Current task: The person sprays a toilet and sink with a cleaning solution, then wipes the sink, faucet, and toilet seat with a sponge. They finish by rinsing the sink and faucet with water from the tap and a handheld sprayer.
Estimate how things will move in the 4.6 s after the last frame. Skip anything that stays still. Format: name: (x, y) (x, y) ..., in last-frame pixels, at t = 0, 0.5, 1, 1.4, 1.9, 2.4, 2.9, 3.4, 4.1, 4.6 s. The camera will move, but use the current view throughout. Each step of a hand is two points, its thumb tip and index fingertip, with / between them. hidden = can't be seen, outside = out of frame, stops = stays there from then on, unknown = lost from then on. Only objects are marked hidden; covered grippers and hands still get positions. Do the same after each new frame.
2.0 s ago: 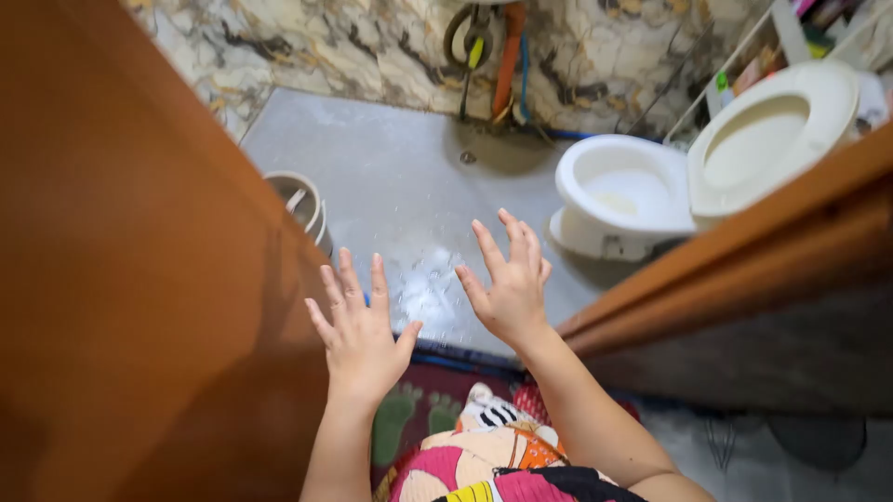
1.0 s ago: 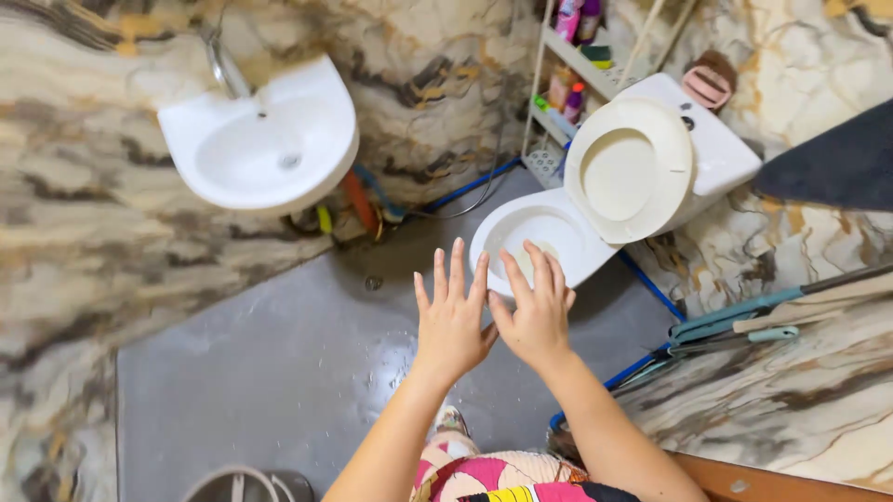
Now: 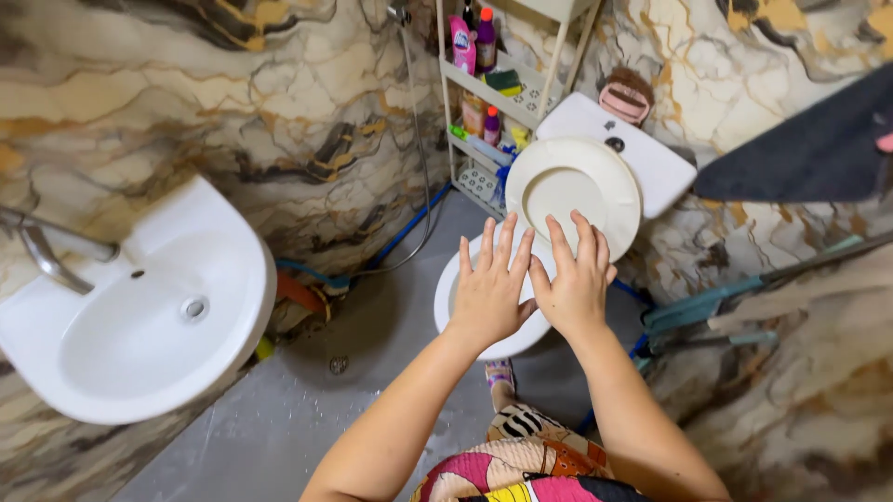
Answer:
handheld metal sprayer with hose: hidden outside outside outside (509, 15) (678, 93) (747, 98) (775, 185) (451, 323) (14, 484)
left hand: (536, 303)/(529, 229) (482, 154)/(461, 105) outside (455, 22)/(445, 9) (505, 213)/(499, 186) (449, 284)/(445, 279) (558, 299)/(548, 296) (579, 331)/(571, 324) (440, 456)/(427, 453) (317, 470)/(315, 470)
right hand: (531, 262)/(547, 222) (485, 126)/(491, 91) (460, 104)/(469, 72) (466, 115)/(490, 94) (526, 131)/(525, 134) (722, 114)/(675, 123) (742, 110)/(700, 133) (772, 191)/(736, 197) (481, 277)/(470, 297) (134, 379)/(153, 368)

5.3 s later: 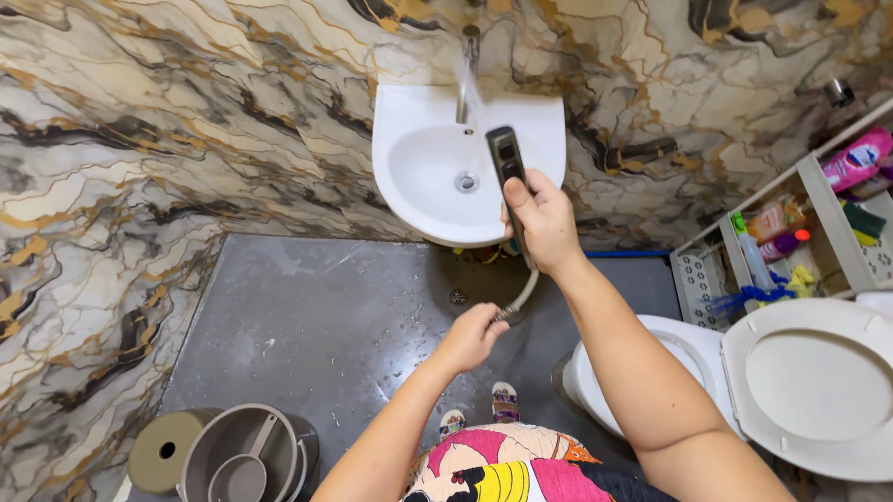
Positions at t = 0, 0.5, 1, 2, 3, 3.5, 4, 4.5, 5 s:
handheld metal sprayer with hose: (513, 188) (559, 191) (479, 225) (551, 265) (788, 459) outside outside outside (683, 425)
left hand: (504, 323)/(495, 318) (531, 331)/(518, 327) (518, 339)/(505, 335) (535, 377)/(528, 370) (579, 427)/(578, 414) (657, 485)/(659, 476) outside/(729, 501) (653, 458)/(647, 450) (565, 427)/(564, 421)
right hand: (512, 180)/(504, 193) (555, 177)/(548, 184) (481, 227)/(473, 225) (543, 269)/(551, 259) (813, 452)/(789, 448) outside outside outside (725, 420)/(705, 427)

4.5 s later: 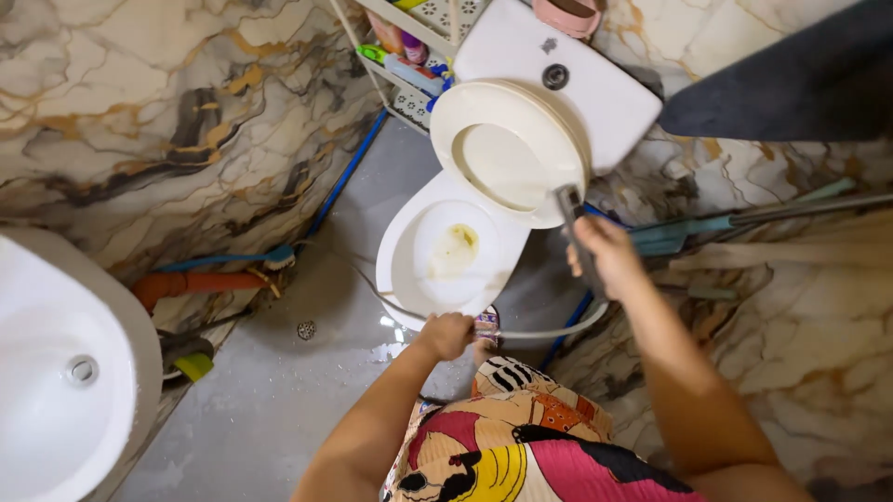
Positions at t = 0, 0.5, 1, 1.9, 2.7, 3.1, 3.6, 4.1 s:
handheld metal sprayer with hose: (580, 240) (464, 288) (520, 333) (487, 208) (510, 137) (503, 138) (499, 144) (496, 149)
left hand: (473, 338)/(468, 332) (424, 379)/(422, 371) (418, 398)/(417, 391) (500, 234)/(490, 230) (525, 156)/(510, 164) (516, 157)/(502, 165) (514, 165)/(498, 172) (511, 172)/(495, 179)
right hand: (582, 220)/(571, 231) (453, 285)/(456, 298) (511, 317)/(505, 329) (575, 137)/(578, 119) (552, 121)/(548, 116) (558, 117)/(552, 113) stops

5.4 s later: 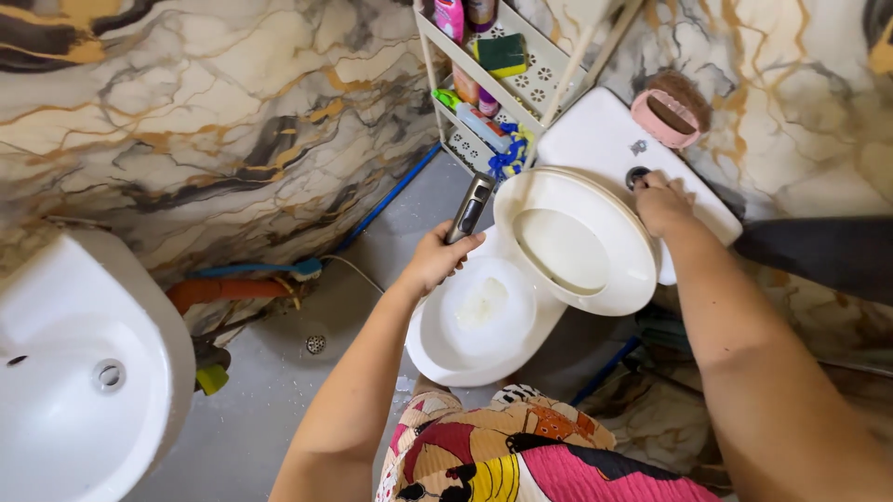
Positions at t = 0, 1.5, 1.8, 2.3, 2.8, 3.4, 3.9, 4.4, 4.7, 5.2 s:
handheld metal sprayer with hose: (467, 213) outside outside outside stops
green and yellow sponge: (502, 54) (502, 54) (501, 57) (497, 60) (517, 49) (253, 171) (84, 264) stops
blue and yellow cloth: (511, 151) (511, 151) (511, 151) (511, 151) (511, 151) (511, 151) (511, 151) (511, 151) (511, 151) (525, 128)
left hand: (483, 238)/(471, 239) (372, 50)/(348, 12) (366, 57)/(345, 26) (390, 85)/(377, 57) (389, 131)/(380, 112) (231, 181)/(198, 179) (135, 330)/(106, 340) (380, 205)/(371, 195) (452, 204)/(447, 193) (432, 221)/(429, 212)
right hand: (639, 191)/(637, 182) outside outside (476, 8)/(488, 14) (511, 72)/(509, 54) (270, 200)/(254, 170) (144, 316)/(94, 299) (417, 205)/(421, 186) (490, 182)/(505, 172) (508, 156)/(510, 152)

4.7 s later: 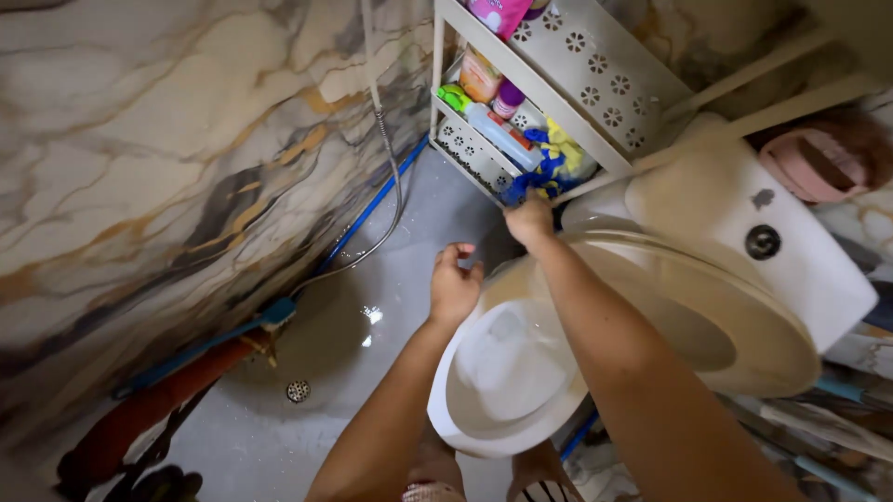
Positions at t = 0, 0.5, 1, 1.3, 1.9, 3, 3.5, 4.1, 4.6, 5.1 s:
spray bottle with green trigger: (494, 130) (494, 130) (494, 130) (493, 121) (487, 177) (649, 34) (658, 56) (629, 71) stops
blue and yellow cloth: (551, 160) (559, 141) (551, 163) (558, 170) (558, 170) (558, 170) (558, 170) (556, 189) (542, 168) (527, 147)
left hand: (478, 264)/(468, 247) (444, 274)/(437, 261) (441, 273)/(434, 261) (447, 266)/(441, 254) (473, 241)/(450, 225) (483, 271)/(452, 220) (487, 273)/(460, 229) (496, 273)/(477, 241) (481, 282)/(468, 260) (475, 284)/(463, 262)
right hand: (506, 206)/(523, 189) (527, 169)/(526, 160) (525, 168)/(535, 151) (527, 165)/(540, 149) (526, 222)/(524, 216) (618, 54)/(651, 21) (614, 85)/(657, 50) (503, 218)/(531, 200) (543, 163)/(564, 165) (604, 172)/(595, 171)

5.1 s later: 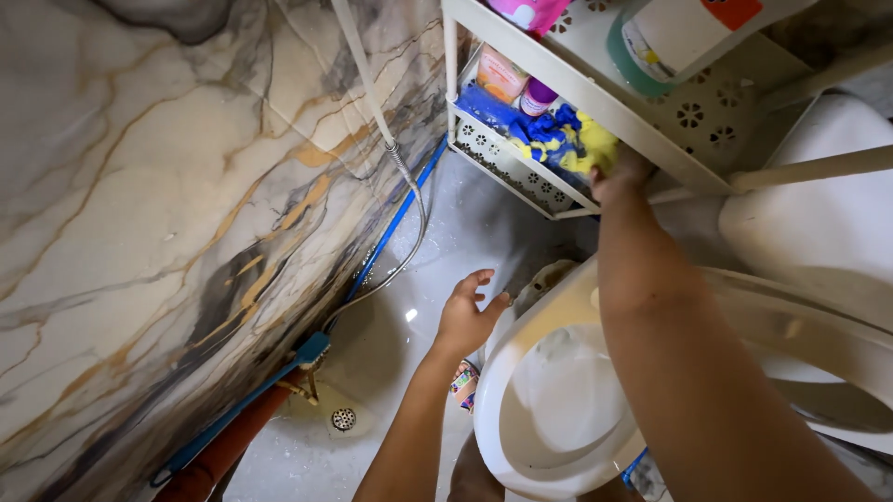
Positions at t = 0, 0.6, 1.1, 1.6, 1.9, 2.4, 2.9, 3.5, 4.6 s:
spray bottle with green trigger: (684, 31) (684, 31) (684, 31) (684, 31) outside (758, 45) hidden outside outside
white scrub pad with pink handle: hidden (570, 199) (748, 159) (706, 140) (728, 127) stops
left hand: (505, 296)/(488, 271) (513, 305)/(494, 275) (621, 282)/(601, 236) (620, 284)/(595, 226) (582, 299)/(554, 241) (541, 362)/(491, 287) outside outside outside
right hand: (637, 138)/(625, 138) (553, 217)/(584, 197) (786, 268)/(809, 232) (708, 196)/(721, 194) outside (649, 37)/outside outside outside outside

